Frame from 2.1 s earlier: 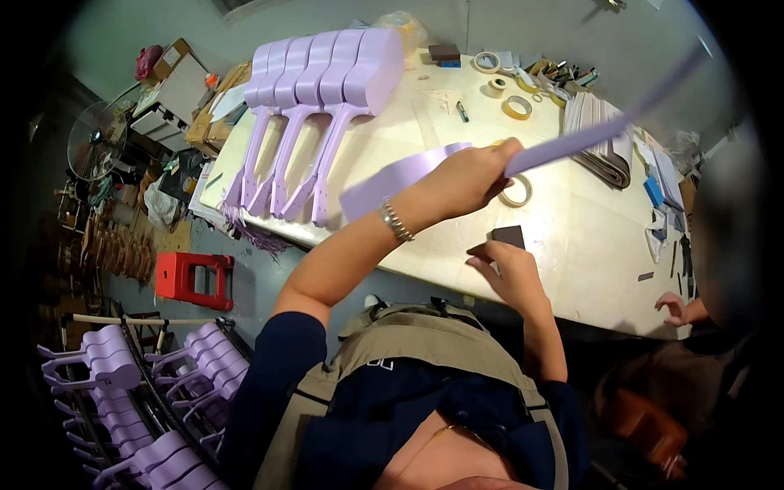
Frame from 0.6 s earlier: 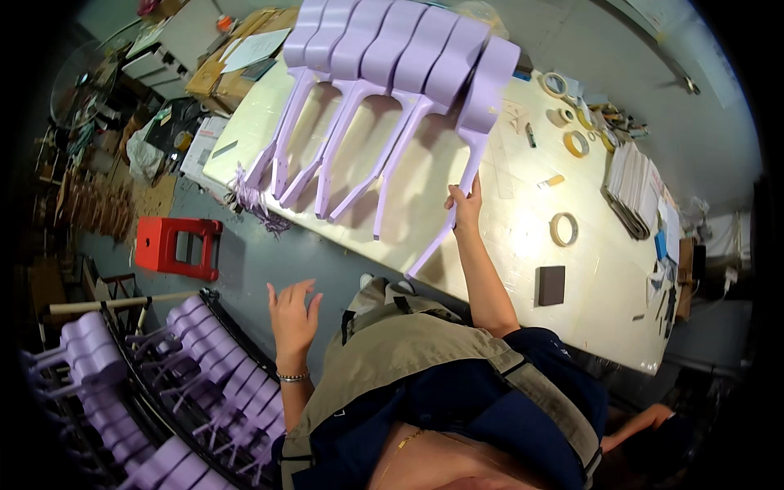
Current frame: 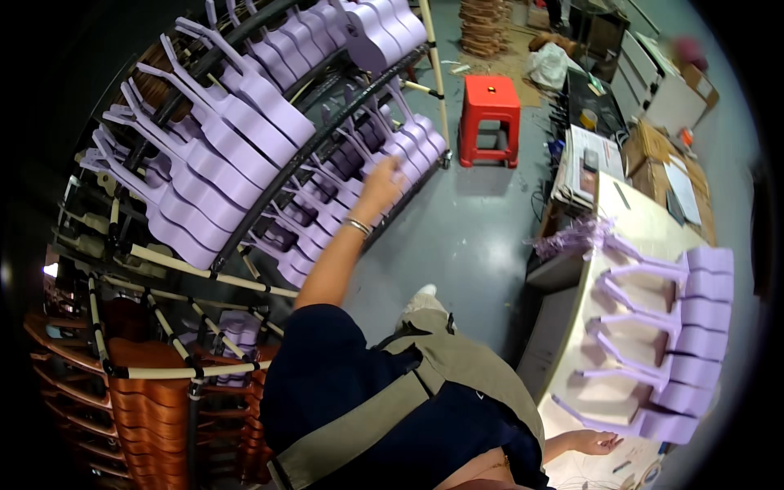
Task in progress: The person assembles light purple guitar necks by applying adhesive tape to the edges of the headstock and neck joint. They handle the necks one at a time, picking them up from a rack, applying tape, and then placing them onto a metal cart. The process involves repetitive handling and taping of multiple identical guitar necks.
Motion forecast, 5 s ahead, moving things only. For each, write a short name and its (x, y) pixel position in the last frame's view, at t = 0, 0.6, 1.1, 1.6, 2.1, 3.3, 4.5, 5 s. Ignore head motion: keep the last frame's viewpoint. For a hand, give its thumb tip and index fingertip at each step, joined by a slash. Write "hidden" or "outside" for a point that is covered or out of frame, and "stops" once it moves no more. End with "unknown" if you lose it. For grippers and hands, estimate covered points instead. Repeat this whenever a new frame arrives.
light purple ukulele: (263, 98) (275, 110) (462, 201) (528, 436) (544, 439) (558, 442) (564, 448) (564, 449)
left hand: (403, 177)/(398, 163) (252, 62)/(251, 69) (390, 105)/(406, 102) (571, 403)/(581, 385) (582, 402)/(593, 385) (602, 381)/(604, 385) (609, 376)/(615, 373) (608, 391)/(617, 381)
right hand: (615, 434)/(622, 438) (563, 332)/(573, 323) (518, 353)/(527, 342) outside/(516, 467) outside/(521, 479) outside outside (497, 486)/outside

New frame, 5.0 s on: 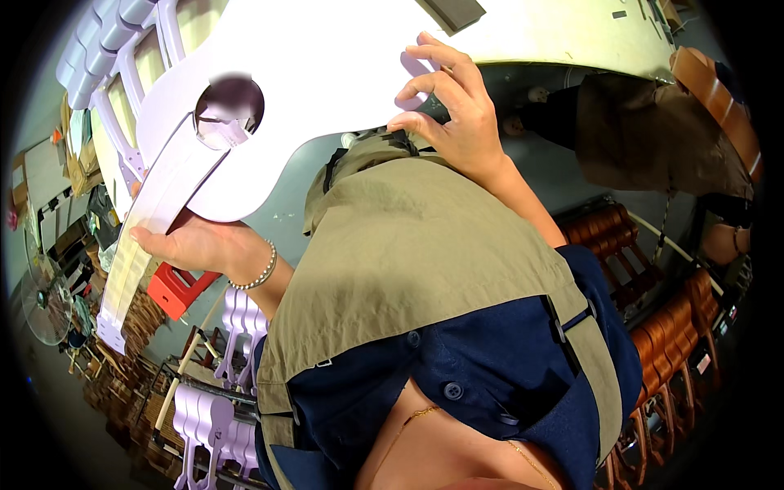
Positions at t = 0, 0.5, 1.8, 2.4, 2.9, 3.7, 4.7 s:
light purple ukulele: (245, 110) (242, 108) (244, 106) (250, 102) (281, 136) (295, 74) (286, 45)
left hand: (133, 230)/(136, 179) (128, 235)/(130, 183) (132, 220)/(137, 174) (139, 205)/(147, 158) (157, 160)/(155, 142) (115, 191)/(124, 80) (94, 130)/(121, 58)
right hand: (389, 120)/(412, 98) (391, 116)/(415, 99) (421, 67)/(433, 22) (448, 48)/(438, 23) (438, 49)/(418, 68) (449, 77)/(437, 49) (440, 70)/(448, 25)

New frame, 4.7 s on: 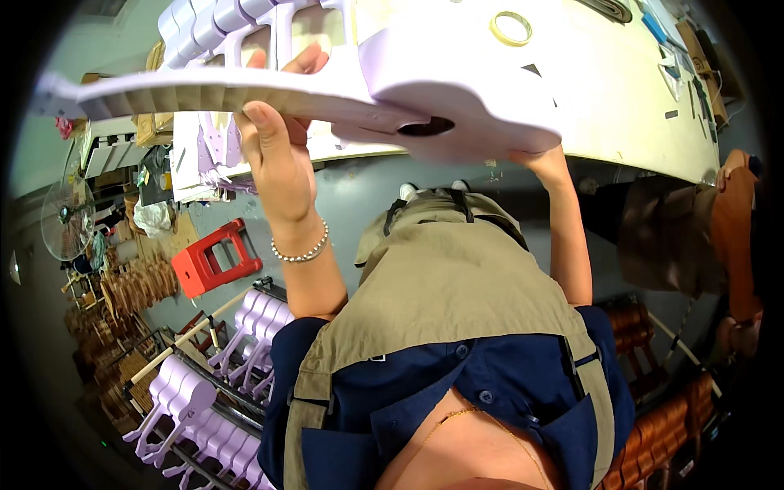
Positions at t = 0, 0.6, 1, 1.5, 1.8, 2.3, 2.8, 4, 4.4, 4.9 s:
light purple ukulele: (398, 98) (371, 139) (361, 166) (353, 195) (384, 176) (369, 154) (388, 131) (356, 127) (355, 136) (362, 142)
left hand: (246, 100)/(272, 51) (223, 189)/(244, 141) (243, 210)/(276, 175) (313, 204)/(324, 190) (308, 200)/(318, 186) (249, 164)/(261, 162) (271, 121)/(255, 123) (267, 139)/(283, 126) (256, 151)/(275, 137) (261, 158)/(277, 139)
right hand: (508, 150)/(522, 110) (492, 153)/(528, 95) (482, 162)/(498, 98) (427, 235)/(426, 124) (496, 163)/(454, 108) (473, 154)/(485, 90) (488, 142)/(514, 72) (541, 131)/(502, 108) (539, 134)/(496, 117) (525, 140)/(526, 101)

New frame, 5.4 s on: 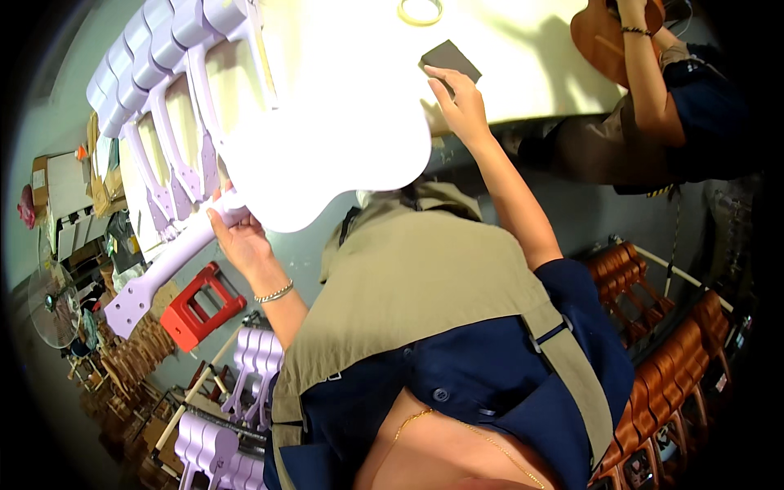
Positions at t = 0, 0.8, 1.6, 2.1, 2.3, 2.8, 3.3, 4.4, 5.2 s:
light purple ukulele: (294, 165) (266, 145) (267, 185) (253, 187) (277, 171) (283, 169) (282, 172) (279, 176) (285, 164)
masking tape roll: (420, 10) (254, 76) (245, 115) (215, 108) (296, 59) (413, 94) (392, 93) (442, 79) hidden
left hand: (208, 212)/(217, 195) (237, 150)/(211, 140) (251, 157)/(234, 164) (211, 188)/(210, 177) (209, 199)/(175, 191) (204, 229)/(172, 233) (209, 235)/(179, 239) (207, 229)/(176, 235) (174, 218)/(162, 226)
right hand: (430, 82)/(427, 68) (295, 108)/(285, 93) (272, 98)/(259, 102) (242, 169)/(238, 146) (289, 120)/(295, 106) (378, 128)/(386, 124) (344, 138)/(361, 129) (437, 101)/(423, 89) (430, 108)/(423, 99)

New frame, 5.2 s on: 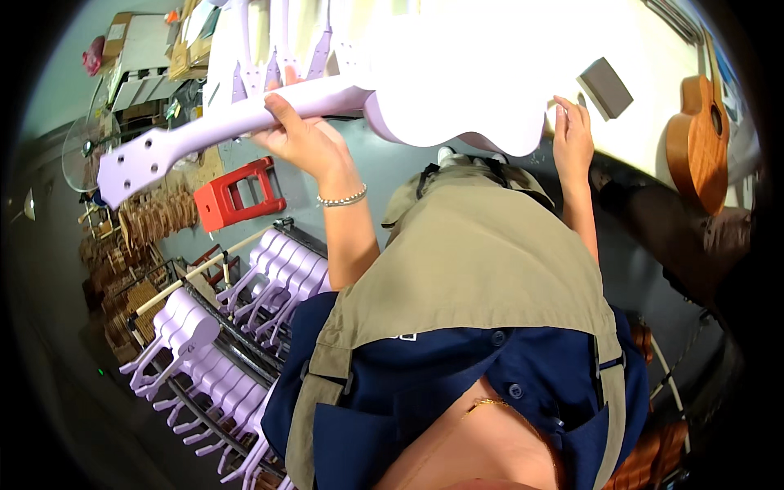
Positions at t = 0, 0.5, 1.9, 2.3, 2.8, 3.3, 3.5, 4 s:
light purple ukulele: (410, 92) (397, 87) (482, 54) (456, 48) (425, 74) (382, 76) (381, 79) (393, 79)
masking tape roll: hidden hidden (580, 12) outside (572, 6) (505, 68) (485, 58) (540, 47)
left hand: (271, 95)/(248, 100) (237, 115)/(239, 82) (505, 38)/(483, 22) (389, 31)/(397, 23) (325, 54)/(268, 26) (280, 98)/(231, 88) (282, 103)/(233, 93) (281, 105)/(231, 96)
right hand: (561, 110)/(558, 99) (558, 121)/(557, 109) (520, 42)/(528, 26) outside (501, 28)/(507, 21) (440, 101)/(452, 94) (414, 102)/(433, 91) (524, 52)/(529, 37)

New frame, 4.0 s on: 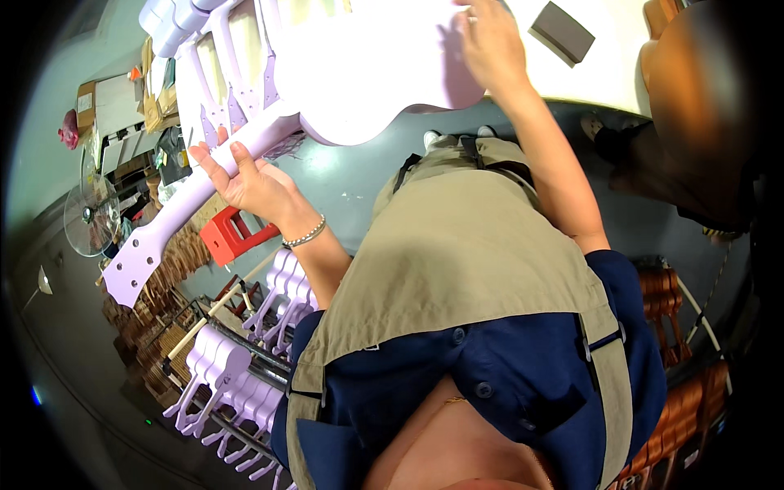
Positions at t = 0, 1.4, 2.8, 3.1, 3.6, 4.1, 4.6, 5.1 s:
light purple ukulele: (337, 86) (352, 74) (397, 77) (398, 70) (383, 91) (328, 161) (262, 257) (267, 257)
masking tape roll: (475, 10) (532, 29) stops
left hand: (238, 142)/(193, 146) (238, 143)/(219, 146) (224, 122)/(202, 105) (215, 142)/(229, 103) (192, 186)/(189, 129) (191, 215)/(181, 190) (193, 234)/(180, 232) (205, 235)/(192, 224)
right hand: (462, 20)/(464, 3) (553, 51)/(490, 37) (524, 81)/(520, 60) (518, 70)/(508, 52) (504, 83)/(482, 83) (467, 90)/(441, 118) (464, 85)/(437, 120) (456, 83)/(432, 119)

